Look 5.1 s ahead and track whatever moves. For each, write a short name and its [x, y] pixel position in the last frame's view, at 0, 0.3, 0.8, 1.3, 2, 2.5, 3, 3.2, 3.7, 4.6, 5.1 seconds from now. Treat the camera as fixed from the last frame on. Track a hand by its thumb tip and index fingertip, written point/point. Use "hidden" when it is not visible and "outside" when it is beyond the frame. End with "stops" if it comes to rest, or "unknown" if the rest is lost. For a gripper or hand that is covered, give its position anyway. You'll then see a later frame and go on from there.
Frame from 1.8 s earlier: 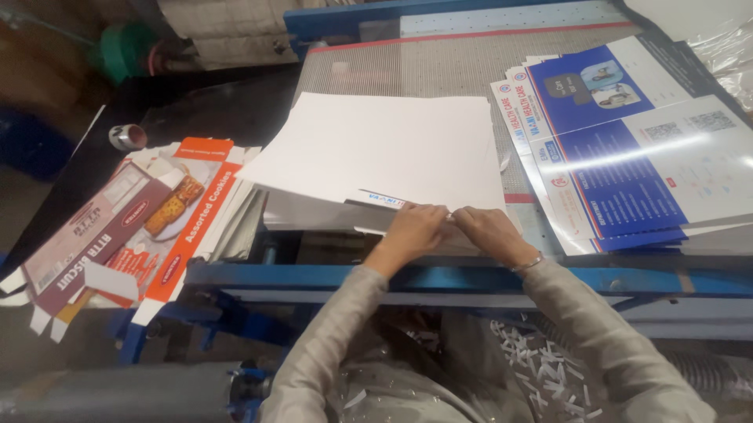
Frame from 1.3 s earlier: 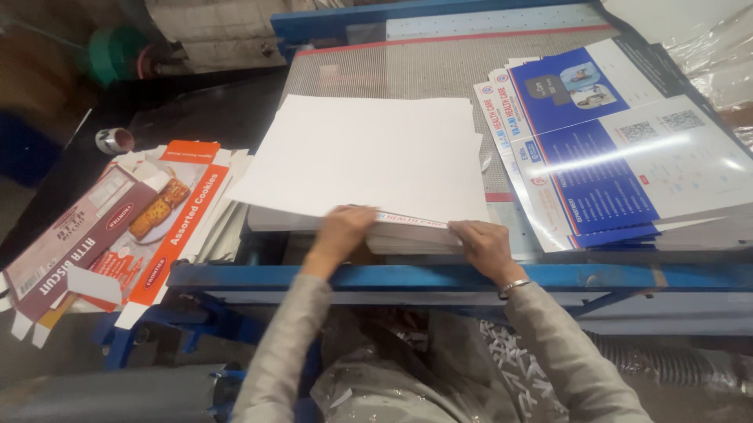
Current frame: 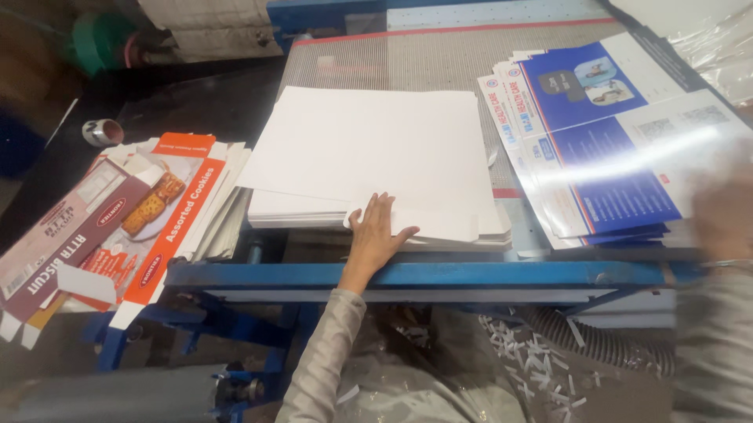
printed health care folder sheet with white back: [374, 155] [377, 154] [373, 154] [371, 151] [370, 150] [370, 148] [367, 147] [370, 148] [361, 149] [379, 138] [374, 152]
white tape backing strip: hidden hidden hidden hidden hidden hidden [454, 209] [506, 209] [598, 269] stops
left hand: [417, 229]/[391, 199] [427, 233]/[405, 204] [440, 214]/[437, 209] [436, 216]/[438, 211] [436, 211]/[436, 207] [438, 211]/[438, 207] [437, 212]/[438, 207] [439, 207]/[438, 205] [441, 206]/[439, 203] [384, 190]/[368, 182] [388, 189]/[388, 168]
right hand: [636, 186]/[651, 151] [477, 228]/[463, 219] [444, 210]/[443, 201] [443, 210]/[444, 205] [440, 205]/[439, 199] [443, 204]/[443, 199] [444, 207]/[450, 201] [525, 211]/[526, 204] [522, 243]/[518, 232] [487, 196]/[491, 198] [488, 185]/[496, 192]

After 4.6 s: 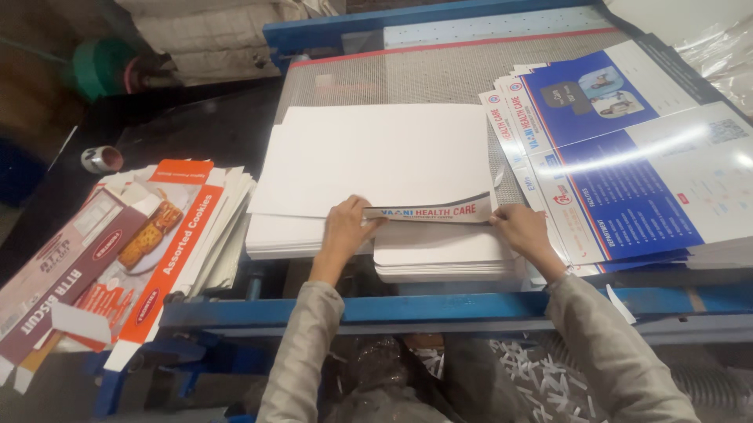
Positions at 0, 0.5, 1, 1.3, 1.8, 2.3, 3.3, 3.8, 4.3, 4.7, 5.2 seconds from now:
printed health care folder sheet with white back: [376, 161] [371, 178] [372, 181] [370, 178] [367, 182] [369, 182] [366, 188] [370, 190] [368, 188] [368, 115] [655, 114]
left hand: [384, 216]/[366, 207] [388, 214]/[387, 191] [390, 225]/[399, 197] [386, 220]/[400, 197] [445, 224]/[446, 187] [441, 212]/[445, 198] [450, 264]/[452, 257] [463, 265]/[459, 262] [377, 257]/[386, 248] [352, 245]/[303, 233] [358, 249]/[319, 225]
right hand: [492, 218]/[496, 219] [493, 207]/[501, 214] [383, 235]/[368, 200] [420, 196]/[423, 159] [427, 210]/[423, 171] [433, 190]/[431, 160] [490, 264]/[486, 256] [470, 267]/[476, 261] [466, 280]/[474, 277] [587, 165]/[585, 153] outside

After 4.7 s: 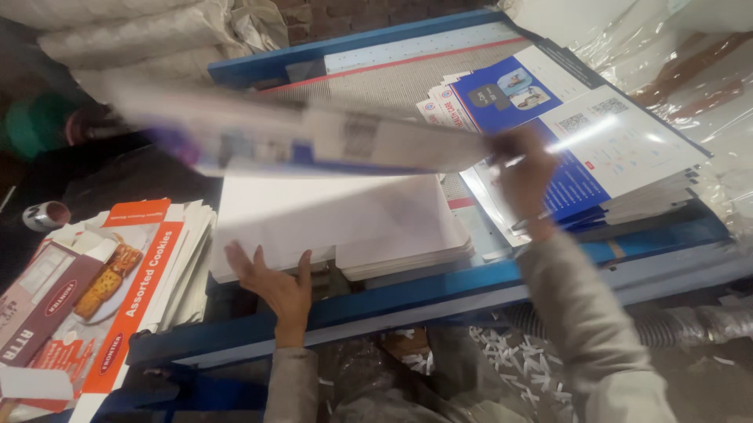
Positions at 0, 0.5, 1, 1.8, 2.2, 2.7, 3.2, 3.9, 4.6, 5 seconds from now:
printed health care folder sheet with white back: [312, 129] [566, 106] [567, 143] [549, 140] stops
printed health care folder sheet with white back: [335, 214] [335, 214] [335, 214] [335, 214] [318, 193] [310, 185] [315, 167] [314, 168] [311, 179] [304, 183]
left hand: [308, 251]/[258, 244] [315, 255]/[274, 235] [323, 255]/[287, 232] [386, 263]/[363, 230] [416, 275]/[384, 234] [414, 221]/[410, 216] [410, 222]/[410, 219] [408, 221]/[411, 205] [408, 223]/[411, 209] [405, 214]/[405, 209]
right hand: [504, 152]/[500, 142] [701, 126]/[709, 122] [701, 147]/[712, 143] [467, 246]/[453, 216] [460, 239]/[453, 229] [422, 213]/[419, 209] [417, 219]/[418, 211] [421, 207]/[419, 201] [434, 207]/[440, 201] [497, 253]/[495, 248]

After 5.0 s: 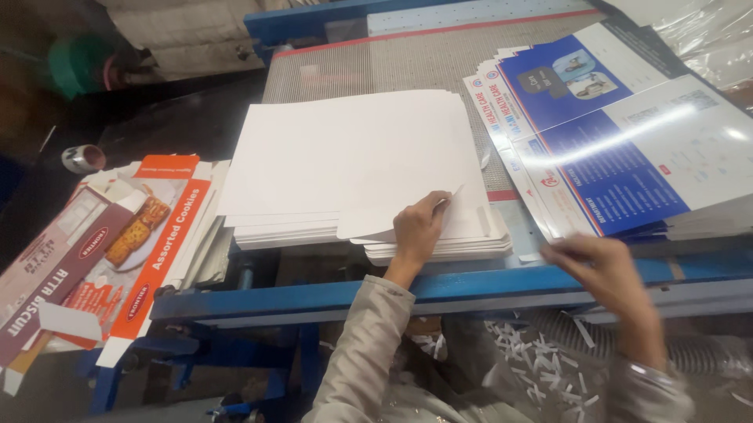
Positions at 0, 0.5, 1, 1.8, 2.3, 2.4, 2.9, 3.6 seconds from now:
left hand: [447, 202]/[448, 196] [450, 207]/[445, 200] [377, 199]/[353, 189] [385, 225]/[380, 190] [390, 211]/[384, 187] [407, 205]/[399, 177] [432, 207]/[433, 187] [447, 228]/[440, 199]
right hand: [545, 254]/[543, 248] [461, 203]/[458, 199] [468, 205]/[473, 202] [370, 224]/[361, 203] [401, 189]/[401, 153] [400, 186]/[401, 150] [411, 198]/[409, 160] [458, 259]/[455, 225]

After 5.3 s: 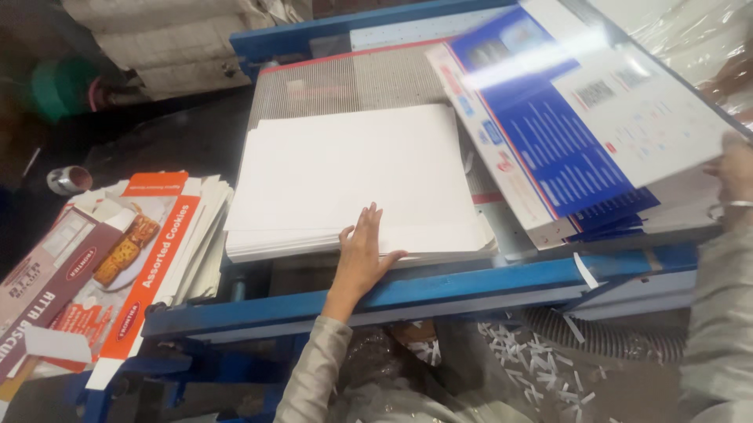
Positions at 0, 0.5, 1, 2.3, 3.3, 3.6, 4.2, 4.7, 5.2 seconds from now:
printed health care folder sheet with white back: [351, 179] [351, 179] [355, 171] [354, 150] [348, 157] [344, 160] [352, 158] [349, 177] [352, 172]
left hand: [406, 254]/[378, 210] [422, 249]/[398, 215] [457, 251]/[435, 223] [432, 210]/[436, 202] [432, 199]/[429, 199] [434, 198]/[431, 199] [397, 215]/[381, 205] [382, 207]/[386, 172] [407, 223]/[406, 202]

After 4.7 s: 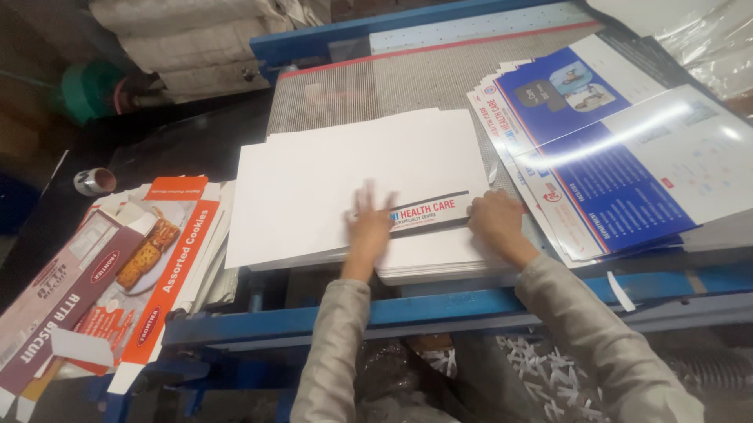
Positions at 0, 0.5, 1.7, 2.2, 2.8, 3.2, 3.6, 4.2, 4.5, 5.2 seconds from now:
printed health care folder sheet with white back: [359, 194] [362, 191] [380, 185] [379, 195] [384, 190] [382, 191] [409, 108] [572, 141] [627, 152] [627, 137]
left hand: [392, 224]/[397, 188] [418, 241]/[417, 219] [428, 268]/[411, 239] [458, 266]/[446, 267] [456, 267]/[445, 264] [443, 258]/[429, 270] [407, 259]/[372, 233] [426, 246]/[404, 235] [445, 255]/[420, 236] [594, 203]/[540, 169]
right hand: [472, 212]/[477, 214] [392, 245]/[381, 223] [456, 282]/[454, 258] [458, 265]/[459, 260] [455, 270]/[457, 265] [449, 280]/[450, 276] [576, 165]/[562, 152] unknown

